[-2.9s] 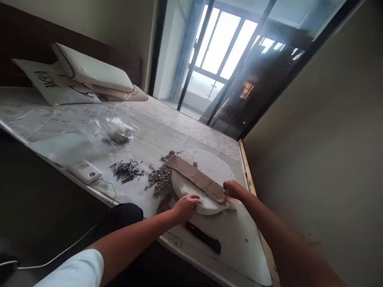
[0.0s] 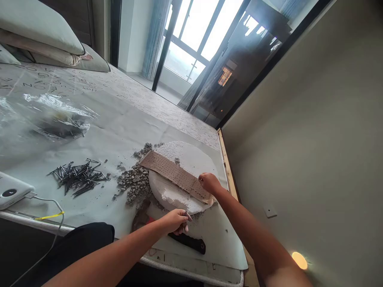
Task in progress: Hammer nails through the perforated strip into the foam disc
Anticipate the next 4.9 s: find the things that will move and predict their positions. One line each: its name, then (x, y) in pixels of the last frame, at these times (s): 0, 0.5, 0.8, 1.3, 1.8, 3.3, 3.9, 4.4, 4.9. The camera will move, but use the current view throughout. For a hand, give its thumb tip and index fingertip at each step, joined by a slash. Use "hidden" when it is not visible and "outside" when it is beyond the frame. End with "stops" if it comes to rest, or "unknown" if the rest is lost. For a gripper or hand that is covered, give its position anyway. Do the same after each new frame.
handful of dark nails: (187, 215) (188, 219) (188, 220) (190, 223) (189, 223) (190, 208) (189, 208) (188, 208) (189, 214)
left hand: (194, 217)/(190, 221) (190, 223)/(191, 223) (191, 225)/(192, 227) (192, 227)/(193, 229) (194, 226)/(193, 229) (195, 208)/(190, 212) unknown
right hand: (201, 181)/(199, 183) (178, 161)/(175, 162) (173, 159)/(171, 159) (155, 168)/(155, 168) (156, 153)/(155, 151) (204, 195)/(202, 194) (204, 194)/(204, 193) unknown

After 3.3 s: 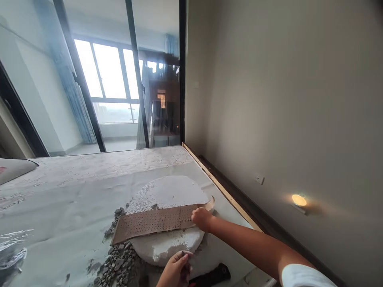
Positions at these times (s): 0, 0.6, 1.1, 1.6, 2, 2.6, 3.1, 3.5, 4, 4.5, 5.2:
handful of dark nails: (188, 255) (187, 256) (187, 256) (189, 264) (189, 264) (191, 270) (192, 269) (191, 270) (190, 268) stops
steel nail: hidden hidden hidden (188, 257) (197, 226) (198, 226) (197, 226) (196, 224) (196, 223) (193, 223) (197, 225)

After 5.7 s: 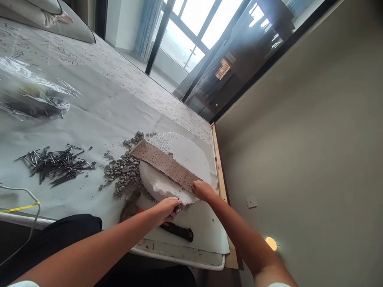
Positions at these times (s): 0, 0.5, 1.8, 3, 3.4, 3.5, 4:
right hand: (194, 188)/(195, 189) (193, 187)/(195, 190) (193, 189)/(194, 189) (197, 190)/(194, 189) (197, 189)/(195, 188) (198, 189)/(196, 187) (205, 188)/(200, 186)

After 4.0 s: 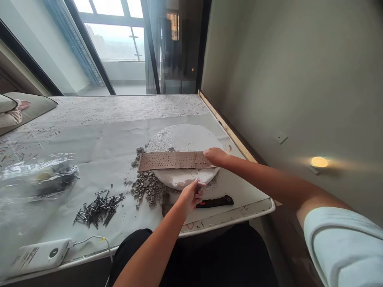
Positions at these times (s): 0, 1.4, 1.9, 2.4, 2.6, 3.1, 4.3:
handful of dark nails: (198, 187) (193, 184) (193, 184) (192, 185) (190, 185) (190, 184) (191, 187)
steel nail: hidden hidden hidden hidden (195, 173) (200, 158) (200, 161)
left hand: (199, 178)/(204, 186) (194, 177)/(198, 182) (194, 177)/(198, 182) (193, 178)/(195, 182) (191, 181)/(191, 180) (192, 181)/(194, 181) (193, 183)/(195, 183)
right hand: (213, 160)/(209, 160) (208, 163)/(205, 165) (206, 162)/(205, 162) unknown

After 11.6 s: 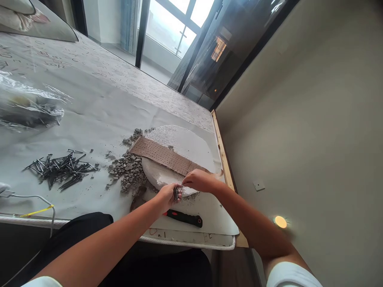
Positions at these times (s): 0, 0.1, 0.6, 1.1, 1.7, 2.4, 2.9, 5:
steel nail: hidden (180, 188) (188, 175) (188, 174) (187, 174) (187, 172) (188, 173) (189, 175)
right hand: (185, 185)/(183, 187) (182, 188)/(181, 188) (191, 175)/(190, 176) (190, 173)/(190, 175) (187, 173)/(190, 174) (189, 172)/(189, 172) (189, 174)/(190, 173) (194, 170)/(192, 172)

